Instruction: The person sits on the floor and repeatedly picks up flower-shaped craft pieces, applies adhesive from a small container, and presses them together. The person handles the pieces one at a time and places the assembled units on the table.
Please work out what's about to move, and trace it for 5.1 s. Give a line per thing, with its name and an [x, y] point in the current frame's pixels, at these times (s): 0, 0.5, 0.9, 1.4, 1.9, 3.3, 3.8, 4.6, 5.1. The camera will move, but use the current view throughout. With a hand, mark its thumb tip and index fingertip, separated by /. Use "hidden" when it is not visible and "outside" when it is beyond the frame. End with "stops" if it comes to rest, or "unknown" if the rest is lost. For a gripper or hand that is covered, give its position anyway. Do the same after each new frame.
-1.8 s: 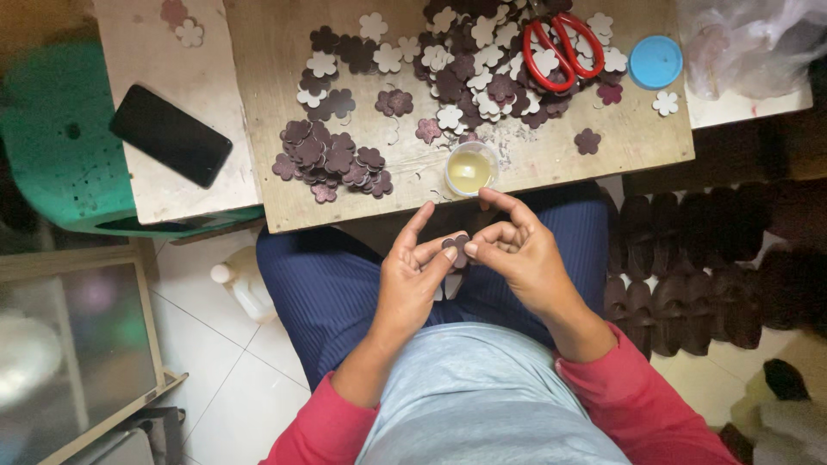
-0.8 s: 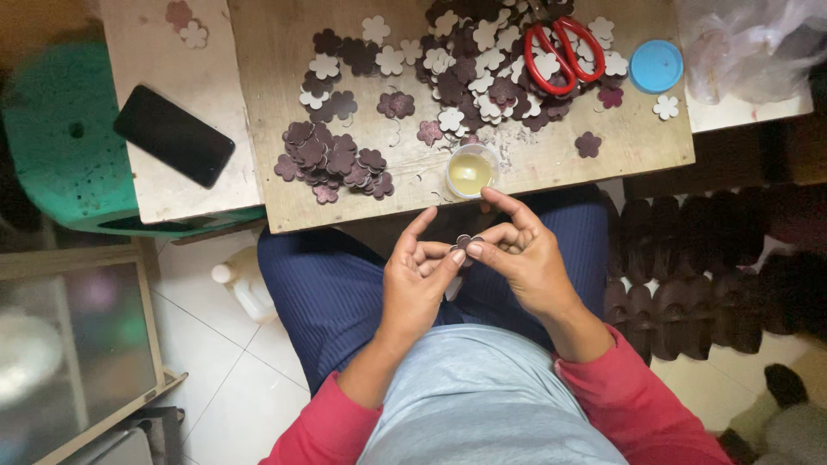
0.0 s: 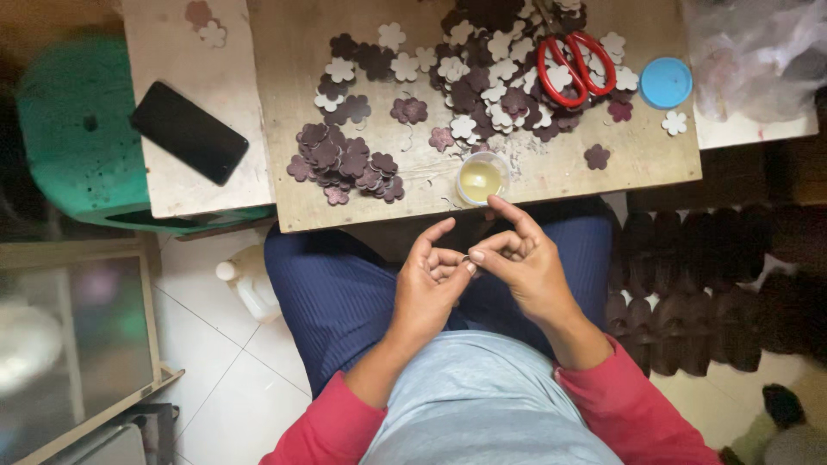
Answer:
dark maroon layered flower piece: [468, 260] [470, 253] [458, 235] hidden hidden hidden hidden hidden hidden
gray-brown flower piece: [355, 108] [355, 108] [355, 108] [355, 108] [355, 108] [427, 222] [422, 223] [421, 193] [420, 191]
left hand: [472, 267]/[450, 224] [477, 262]/[460, 219] [457, 242]/[435, 198] [364, 150]/[337, 106] [363, 103]/[351, 88] [416, 229]/[415, 197] [412, 224]/[410, 204] [412, 213]/[405, 189] [414, 228]/[409, 205]
right hand: [478, 255]/[490, 202] [483, 245]/[495, 196] [519, 224]/[535, 184] [507, 230]/[519, 193] [513, 239]/[527, 200] [465, 230]/[492, 211] [595, 172]/[606, 147] [514, 130]/[544, 71] [519, 125]/[548, 61]

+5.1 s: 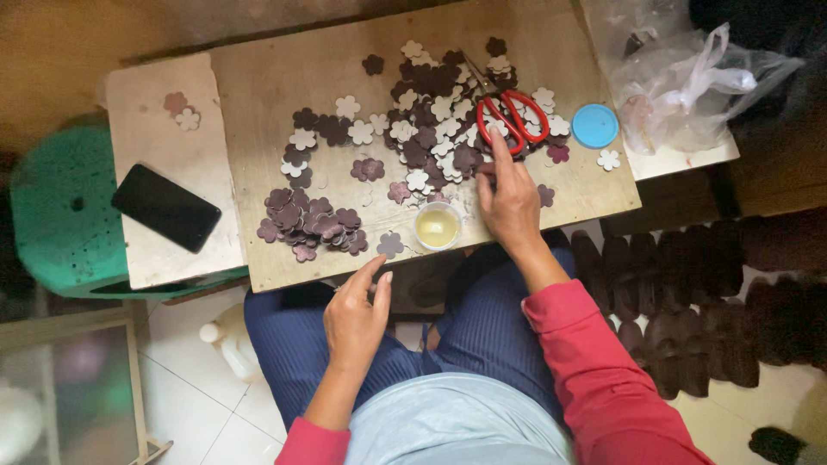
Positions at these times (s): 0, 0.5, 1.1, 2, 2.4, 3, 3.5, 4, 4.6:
maroon and white flower piece: hidden hidden [420, 288] [413, 295] [415, 295] [410, 293] [416, 296] [514, 207] [488, 219]
left hand: [388, 278]/[382, 257] [388, 287]/[382, 267] [417, 288]/[420, 265] [406, 294]/[402, 261] [406, 292]/[401, 259] [401, 291]/[392, 259] [409, 295]/[404, 265] [397, 272]/[394, 249] [432, 187]/[422, 164]
right hand: [476, 176]/[490, 122] [471, 161]/[493, 103] [435, 297]/[447, 273] [440, 309]/[420, 290] [439, 314]/[418, 293] [474, 285]/[522, 238] [435, 296]/[451, 242] [531, 215]/[569, 175] [487, 239]/[495, 205]

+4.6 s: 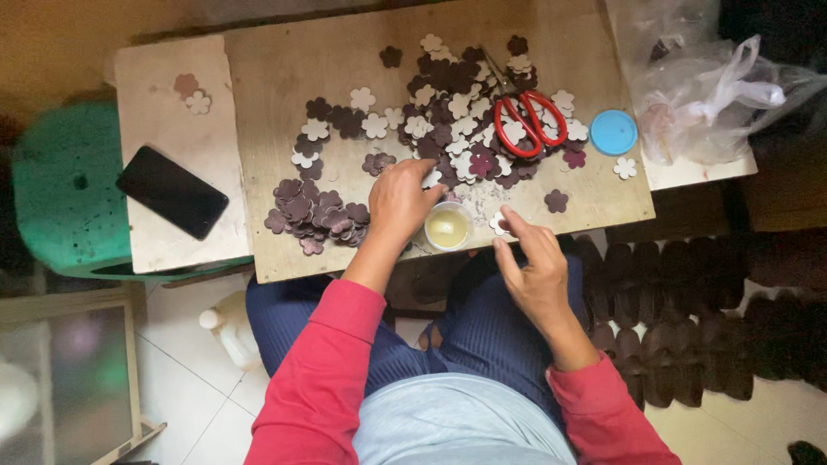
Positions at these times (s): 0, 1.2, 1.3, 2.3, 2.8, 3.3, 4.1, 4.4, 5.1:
gray-brown flower piece: [398, 241] [398, 241] [398, 241] [398, 241] [398, 241] [405, 246] [436, 311] [433, 318] [431, 322]
white and maroon flower piece: [432, 178] [406, 264] [412, 268] [430, 287] [448, 285] [444, 288] [439, 314] [436, 320] [434, 321]
left hand: [442, 186]/[433, 161] [394, 265]/[388, 237] [400, 269]/[394, 239] [416, 284]/[416, 252] [403, 261]/[400, 244] [409, 254]/[397, 236] [421, 309]/[439, 292] [411, 296]/[443, 301] [421, 303]/[446, 304]
right hand: [495, 241]/[506, 208] [444, 281]/[456, 265] [449, 293]/[442, 273] [453, 288]/[454, 266] [467, 285]/[483, 248] [464, 290]/[480, 248] [458, 311]/[461, 254] [454, 316]/[456, 254] [449, 316]/[452, 253]

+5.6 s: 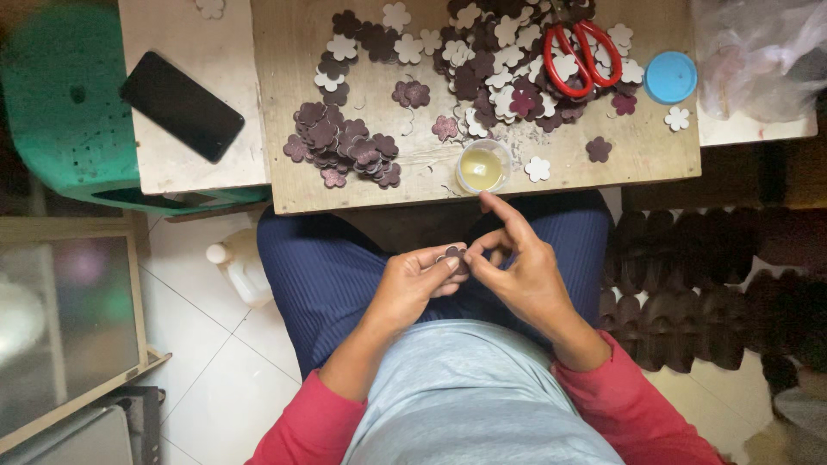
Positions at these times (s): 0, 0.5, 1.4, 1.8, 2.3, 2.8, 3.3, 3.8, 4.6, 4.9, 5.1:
gray-brown flower piece: [452, 257] [453, 252] [458, 248] [458, 248] [466, 235] [466, 236] [454, 227] hidden hidden hidden hidden
white and maroon flower piece: [454, 257] [453, 250] [458, 248] [458, 248] [466, 235] [466, 236] [454, 227] hidden hidden hidden hidden
left hand: [454, 259]/[465, 246] [454, 256]/[460, 237] [451, 257]/[442, 224] [457, 257]/[444, 219] [461, 249]/[439, 209] [462, 251]/[443, 213] [445, 228]/[433, 200] [358, 146]/[335, 111] [395, 175]/[366, 136] [395, 161]/[367, 125] [411, 109]/[410, 99]
right hand: [474, 260]/[489, 195] [468, 258]/[480, 201] [472, 253]/[481, 202] [470, 249]/[480, 198] [479, 235]/[496, 190] [477, 235]/[494, 191] [495, 224]/[509, 182] [498, 222]/[508, 183] [496, 222]/[507, 183] [521, 206]/[539, 167] [516, 209]/[533, 170]

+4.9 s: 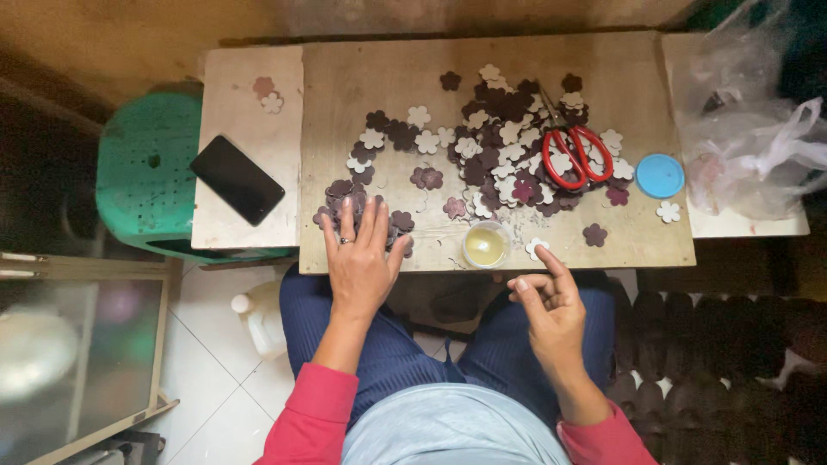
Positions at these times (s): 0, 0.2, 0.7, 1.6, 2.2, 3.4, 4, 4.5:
maroon and white flower piece: [432, 178] [432, 178] [444, 173] [430, 278] [455, 288] [459, 297] [467, 307] [473, 293]
left hand: [406, 238]/[384, 206] [423, 195]/[423, 187] [444, 179]/[446, 169] [427, 278]/[425, 260] [443, 291]/[439, 256] [442, 295]/[428, 256] [453, 301]/[451, 263] [386, 126]/[388, 118]
right hand: [521, 284]/[538, 249] [516, 287]/[532, 252] [489, 279]/[502, 253] [473, 286]/[498, 265] [480, 317]/[459, 293] [505, 315]/[486, 303] [480, 309]/[489, 275] [488, 304]/[504, 265]

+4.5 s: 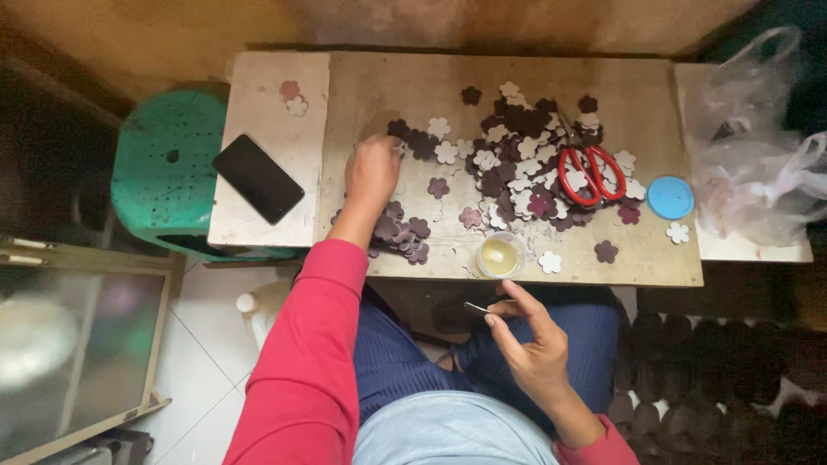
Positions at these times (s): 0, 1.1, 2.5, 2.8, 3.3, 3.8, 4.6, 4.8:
maroon and white flower piece: [477, 307] [475, 289] [467, 326] [466, 328] [464, 315] [463, 310] stops
dark maroon flower piece: hidden [399, 141] [459, 324] [461, 326] [463, 315] [463, 310] stops
left hand: [401, 141]/[402, 133] [411, 139]/[413, 121] [446, 294]/[468, 286] [450, 299]/[465, 283] [464, 318]/[460, 276] [461, 310]/[454, 270] [461, 311]/[446, 274] [462, 311]/[447, 273]
right hand: [491, 319]/[509, 281] [489, 303]/[510, 261] [485, 325]/[485, 260] [480, 324]/[484, 261] [483, 323]/[492, 260] [474, 324]/[487, 269] [481, 316]/[489, 267] [480, 316]/[491, 266]

